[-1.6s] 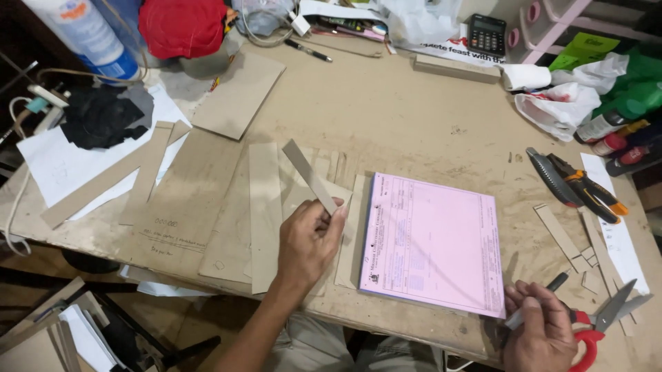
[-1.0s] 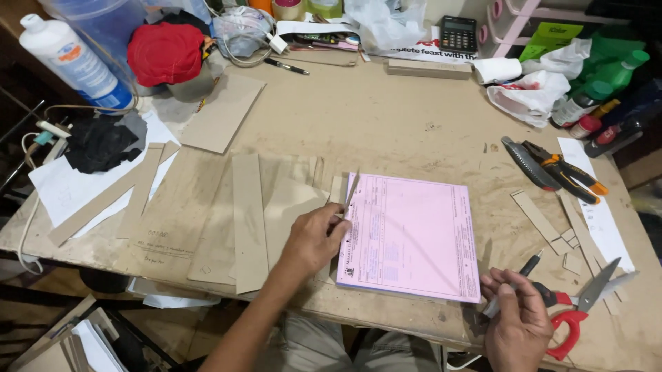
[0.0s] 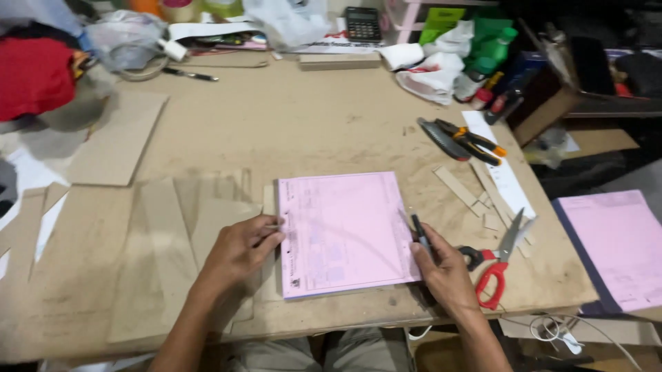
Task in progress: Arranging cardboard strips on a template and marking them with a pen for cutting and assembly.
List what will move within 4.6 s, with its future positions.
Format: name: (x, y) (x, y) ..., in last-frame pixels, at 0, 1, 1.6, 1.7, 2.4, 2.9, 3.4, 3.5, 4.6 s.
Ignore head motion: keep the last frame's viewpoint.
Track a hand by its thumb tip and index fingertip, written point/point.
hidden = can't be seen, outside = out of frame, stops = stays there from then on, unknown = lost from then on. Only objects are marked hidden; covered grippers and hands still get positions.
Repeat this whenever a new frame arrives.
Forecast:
narrow cardboard measuring strip: (277, 210) (279, 210) (278, 210) (278, 211) (279, 212) (277, 211) (276, 214) (263, 207) (327, 231)
pen with clear barrel and black grip: (424, 239) (300, 226) (299, 225) (299, 229) (300, 231) (299, 227) (304, 233) (322, 219) (402, 277)
left hand: (283, 237)/(285, 223) (276, 232)/(280, 219) (276, 233)/(281, 219) (276, 233)/(281, 219) (276, 234)/(281, 220) (277, 233)/(282, 219) (276, 236)/(281, 223) (272, 237)/(277, 224) (289, 265)/(308, 252)
right hand: (414, 247)/(420, 223) (311, 232)/(304, 227) (309, 231)/(301, 229) (310, 234)/(302, 233) (311, 236)/(301, 232) (311, 234)/(301, 227) (320, 240)/(309, 239) (343, 235)/(331, 232) (386, 271)/(377, 249)

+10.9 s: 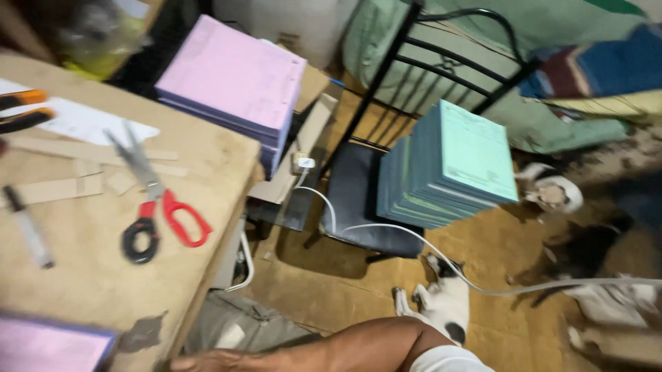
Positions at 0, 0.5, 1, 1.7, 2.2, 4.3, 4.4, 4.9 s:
narrow cardboard measuring strip: hidden hidden outside (3, 299) (27, 353) outside outside (397, 251)
pad of pink forms: (50, 349) (50, 349) (50, 349) (50, 349) outside outside outside (359, 274)
right hand: outside/(125, 369) (139, 246)/(124, 228) outside (36, 311)/(9, 292) outside/(24, 339) outside/(180, 366) outside/(222, 358) (373, 277)/(373, 270)

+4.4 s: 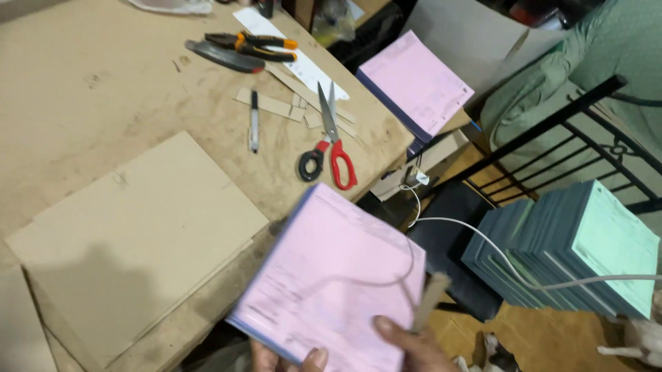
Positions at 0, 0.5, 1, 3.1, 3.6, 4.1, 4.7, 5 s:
narrow cardboard measuring strip: (427, 305) (497, 287) (476, 231) (440, 212) (447, 243) (390, 257) (261, 253) (209, 182)
pad of pink forms: (333, 281) (444, 289) (452, 218) (459, 202) (455, 208) (437, 209) stops
left hand: (384, 292)/(356, 286) (305, 328)/(295, 290) (270, 330)/(262, 307) unknown
right hand: (371, 287)/(360, 268) (463, 297)/(460, 293) (463, 233)/(476, 243) (419, 225)/(429, 197) (434, 242)/(447, 230) (398, 268)/(392, 258) (286, 265)/(277, 248) (234, 188)/(225, 174)

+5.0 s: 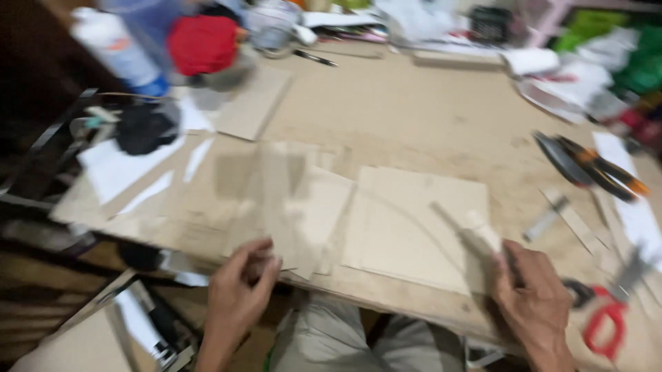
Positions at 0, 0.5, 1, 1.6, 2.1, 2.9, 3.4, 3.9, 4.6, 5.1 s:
narrow cardboard measuring strip: (489, 237) (477, 231) (481, 232) (485, 232) (485, 233) (486, 232) (515, 242) (461, 253) (486, 265) (542, 263)
long wide cardboard strip: (277, 205) (281, 199) (287, 201) (290, 196) (273, 196) (257, 165) (395, 207) (402, 207) (398, 201) (398, 201)
small rectangular cardboard panel: (322, 218) (322, 218) (323, 218) (324, 209) (307, 211) (313, 196) (441, 231) (434, 228) (426, 226) (467, 224)
large stained cardboard sheet: (284, 210) (284, 210) (284, 210) (294, 206) (288, 207) (301, 185) (431, 223) (421, 218) stops
left hand: (276, 262)/(270, 243) (307, 234)/(263, 198) (318, 235)/(258, 188) (343, 247)/(271, 199) (315, 226)/(252, 210) (294, 214)/(265, 179) (398, 242)/(366, 200) (397, 285)/(398, 251) (396, 281)/(393, 253) (397, 274)/(385, 250)
right hand: (503, 256)/(507, 242) (485, 244)/(492, 236) (488, 247)/(494, 235) (491, 250)/(501, 236) (487, 250)/(499, 236) (490, 249)/(498, 236) (513, 258)/(521, 246) (456, 266)/(461, 243) (449, 252)/(447, 239) (505, 257)/(493, 258)

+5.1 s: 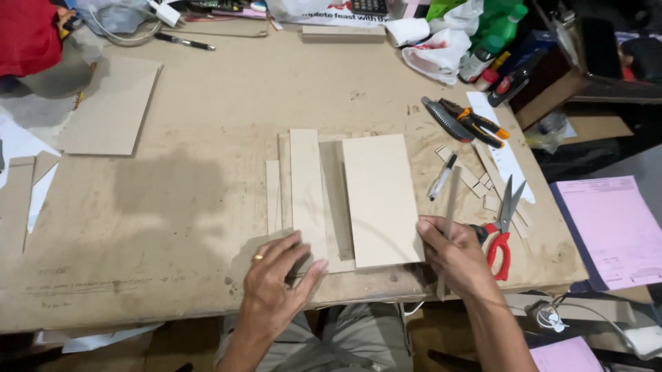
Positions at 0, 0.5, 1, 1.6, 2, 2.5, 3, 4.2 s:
narrow cardboard measuring strip: (449, 222) (449, 240) (440, 205) (419, 194) (406, 237) (419, 232) stops
long wide cardboard strip: (307, 198) (307, 198) (285, 189) (283, 207) (317, 186) (321, 192) (324, 192) (344, 185)
small rectangular cardboard panel: (382, 200) (395, 273) (390, 214) (351, 198) stops
left hand: (326, 270)/(309, 247) (357, 254)/(362, 250) (291, 236)/(257, 199) (279, 253)/(250, 215) (321, 230)/(308, 200) (327, 253)/(315, 225) (332, 267)/(338, 241) (355, 257)/(357, 237)
right hand: (419, 225)/(410, 227) (424, 251)/(407, 250) (419, 218)/(423, 202) (416, 201)/(417, 177) (407, 242)/(396, 232) (396, 236)/(388, 229) stops

